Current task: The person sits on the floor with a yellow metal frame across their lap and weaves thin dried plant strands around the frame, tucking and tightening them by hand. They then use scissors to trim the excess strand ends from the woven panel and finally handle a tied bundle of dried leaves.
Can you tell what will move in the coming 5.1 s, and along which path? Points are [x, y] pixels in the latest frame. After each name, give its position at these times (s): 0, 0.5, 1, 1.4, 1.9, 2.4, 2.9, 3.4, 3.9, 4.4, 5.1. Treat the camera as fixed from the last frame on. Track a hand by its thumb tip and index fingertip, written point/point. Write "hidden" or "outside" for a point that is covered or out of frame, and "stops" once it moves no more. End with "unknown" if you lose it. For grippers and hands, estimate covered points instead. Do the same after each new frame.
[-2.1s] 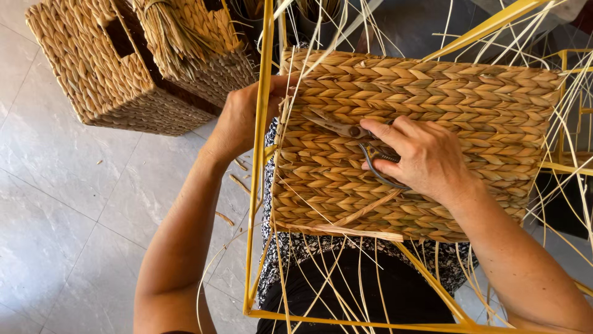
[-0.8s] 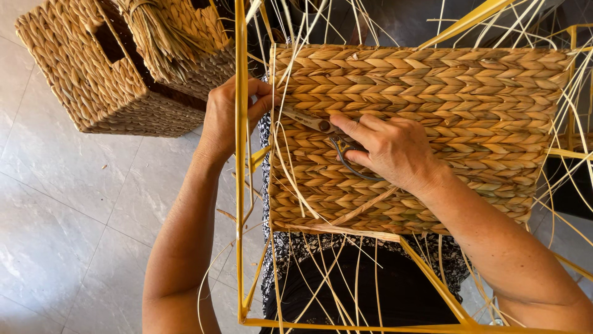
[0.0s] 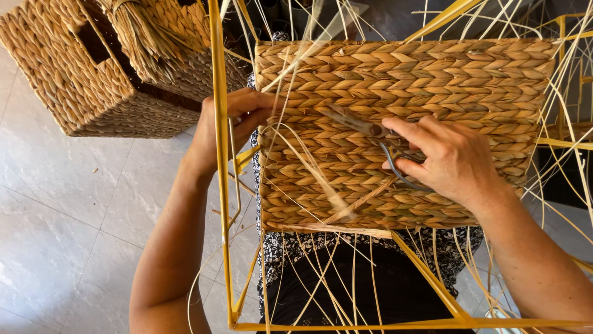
metal scissors: [376, 132] [374, 135] [365, 138] [406, 127] [353, 177] [356, 179] [358, 179] [347, 170] [334, 168] [331, 170] [360, 200]
left hand: [268, 110]/[276, 101] [306, 112]/[305, 101] [315, 110]/[308, 104] [206, 99]/[204, 93] [278, 177]/[274, 166] [287, 180]/[282, 173] [270, 180]/[267, 178] [295, 166]/[296, 153] [282, 159]/[276, 160] [281, 164]/[274, 161] [274, 200]/[266, 192]
right hand: [387, 170]/[387, 125] [387, 171]/[384, 127] [385, 168]/[375, 129] [401, 161]/[412, 116] [378, 213]/[358, 168] [376, 212]/[358, 168] [373, 205]/[357, 169] [364, 204]/[353, 161] [359, 196]/[338, 160] [355, 198]/[339, 164] [383, 232]/[364, 190]

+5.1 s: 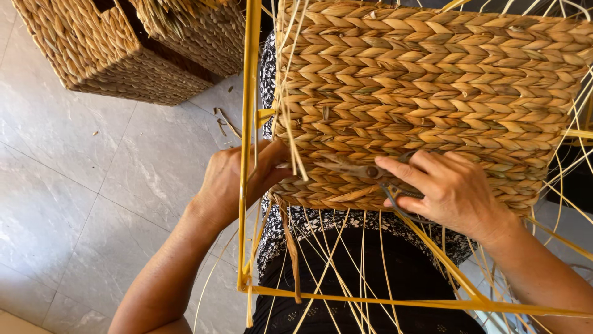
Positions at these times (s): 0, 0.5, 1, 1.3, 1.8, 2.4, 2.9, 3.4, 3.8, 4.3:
metal scissors: [372, 173] [369, 173] [364, 176] [361, 176] [365, 172] [362, 176] [363, 175] [356, 181] [358, 179] [354, 183]
left hand: [284, 165]/[277, 156] [295, 161]/[285, 157] [305, 155]/[299, 150] [305, 152]/[298, 147] [285, 161]/[281, 156] [275, 163]/[280, 153] [285, 157]/[286, 149] [285, 158]/[291, 158] [284, 160]/[290, 163] [281, 167]/[290, 154]
right hand: [393, 207]/[379, 161] [390, 207]/[372, 159] [386, 211]/[367, 163] [390, 209]/[366, 165] [388, 203]/[365, 165] [381, 213]/[360, 169] [386, 208]/[360, 166] [382, 206]/[347, 170] [379, 207]/[349, 169] [377, 212]/[350, 172]

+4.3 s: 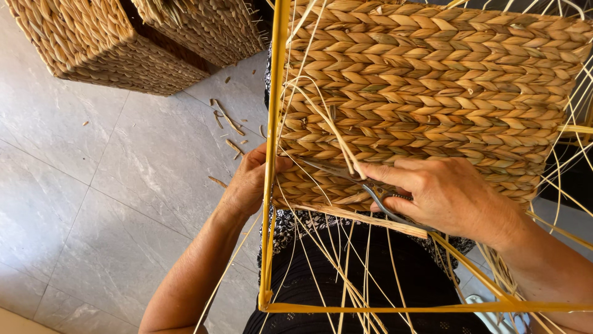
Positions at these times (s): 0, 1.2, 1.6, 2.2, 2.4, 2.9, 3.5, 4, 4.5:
metal scissors: [361, 179] [363, 182] [358, 181] [355, 180] [361, 185] [357, 183] [348, 176] [347, 175] [344, 180]
left hand: [288, 162]/[296, 149] [290, 155]/[294, 152] [292, 159]/[295, 153] [292, 162]/[295, 148] [292, 160]/[294, 152] [290, 160]/[296, 151] [283, 156]/[289, 165] [285, 157]/[295, 155] [285, 161]/[292, 155]
right hand: [383, 207]/[358, 168] [386, 212]/[362, 169] [378, 211]/[355, 167] [378, 209]/[354, 167] [387, 216]/[363, 171] [379, 211]/[355, 171] [372, 210]/[346, 165] [376, 204]/[355, 167] [362, 211]/[342, 167]

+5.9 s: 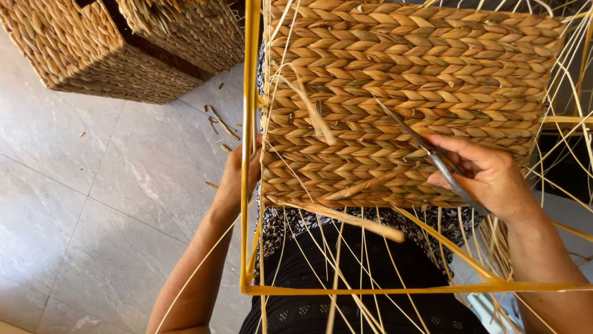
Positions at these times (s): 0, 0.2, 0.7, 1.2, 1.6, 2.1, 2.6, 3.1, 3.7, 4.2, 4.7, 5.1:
metal scissors: [431, 150] [433, 149] [378, 182] [336, 187] [328, 189] [328, 192] [327, 193] [435, 165] [422, 169] [414, 170] [414, 171] [418, 154]
yellow metal frame with woven panel: [408, 105] [405, 104] [412, 101] [415, 104] [414, 103] [413, 105] [412, 106] [405, 111] [405, 111] [408, 119] [413, 118] [417, 115]
broad dried leaf strand: [345, 217] [345, 217] [347, 205] [318, 171] [318, 169] [318, 173] [302, 157] [192, 113] hidden hidden hidden hidden
left hand: [263, 148]/[268, 145] [239, 154]/[245, 159] [286, 200]/[294, 180] [277, 189]/[280, 181] [278, 187]/[280, 177] [276, 189]/[280, 177] [277, 184]/[278, 179] [178, 162]/[181, 161] [313, 178]/[338, 156] [362, 145]/[355, 136] [372, 125]/[366, 127] [330, 123]/[331, 116]
right hand: [431, 183]/[428, 139] [434, 184]/[437, 141] [412, 206]/[382, 174] [364, 211]/[333, 178] [354, 214]/[324, 180] [355, 216]/[324, 183] [355, 214]/[324, 184] [441, 196]/[436, 153] [434, 205]/[428, 162] [432, 204]/[422, 162] [433, 204]/[421, 164] [420, 189]/[423, 145]

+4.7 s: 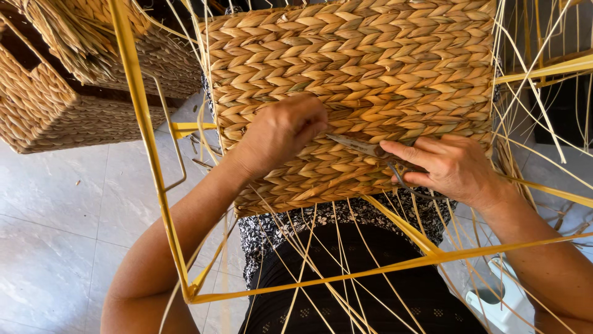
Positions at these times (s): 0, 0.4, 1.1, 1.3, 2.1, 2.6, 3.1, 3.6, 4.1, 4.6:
metal scissors: [381, 152] [378, 136] [352, 138] [350, 139] [432, 123] [415, 131] [408, 130] [404, 131] [447, 114] [434, 106]
yellow metal frame with woven panel: [353, 105] [354, 101] [354, 99] [355, 98] [352, 101] [347, 102] [347, 97] [347, 97] [341, 97] [341, 97]
left hand: [324, 118]/[318, 121] [283, 124]/[282, 118] [299, 121]/[291, 118] [293, 115]/[290, 115] [272, 111]/[262, 107] [354, 105]/[356, 96] [361, 93]/[364, 90] [373, 88]/[372, 88] [375, 83]/[368, 67] [388, 69]/[385, 56]
right hand: [407, 181]/[383, 145] [389, 169]/[379, 126] [380, 168]/[352, 129] [378, 169]/[351, 133] [428, 160]/[439, 112] [429, 164]/[422, 122] [423, 166]/[415, 121] [417, 166]/[412, 123] [433, 151]/[458, 107] [427, 144]/[443, 99]

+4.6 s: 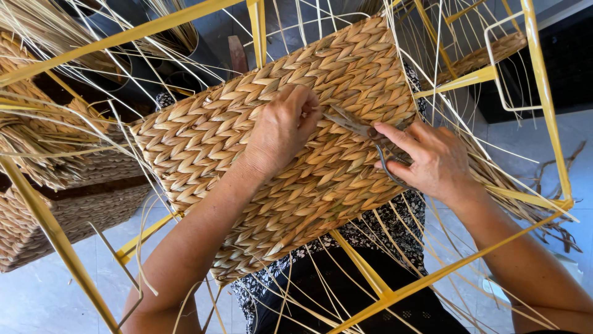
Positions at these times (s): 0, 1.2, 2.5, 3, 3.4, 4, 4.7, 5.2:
metal scissors: [372, 133] [386, 123] [395, 160] [395, 169] [384, 163] [414, 154] [398, 137] [429, 174]
yellow metal frame with woven panel: [283, 151] [282, 152] [307, 158] [299, 148] [300, 149] [296, 154] [297, 153] [313, 165]
left hand: [317, 115]/[310, 106] [280, 157]/[277, 152] [310, 164]/[321, 152] [332, 129]/[330, 125] [344, 134]/[338, 121] [382, 95]/[377, 89] [384, 78]/[381, 72] [323, 10]/outside
right hand: [379, 167]/[377, 126] [376, 156]/[388, 112] [403, 195]/[407, 153] [407, 205]/[409, 162] [397, 196]/[395, 155] [397, 198]/[426, 149] [396, 170]/[407, 132] [428, 203]/[435, 163]

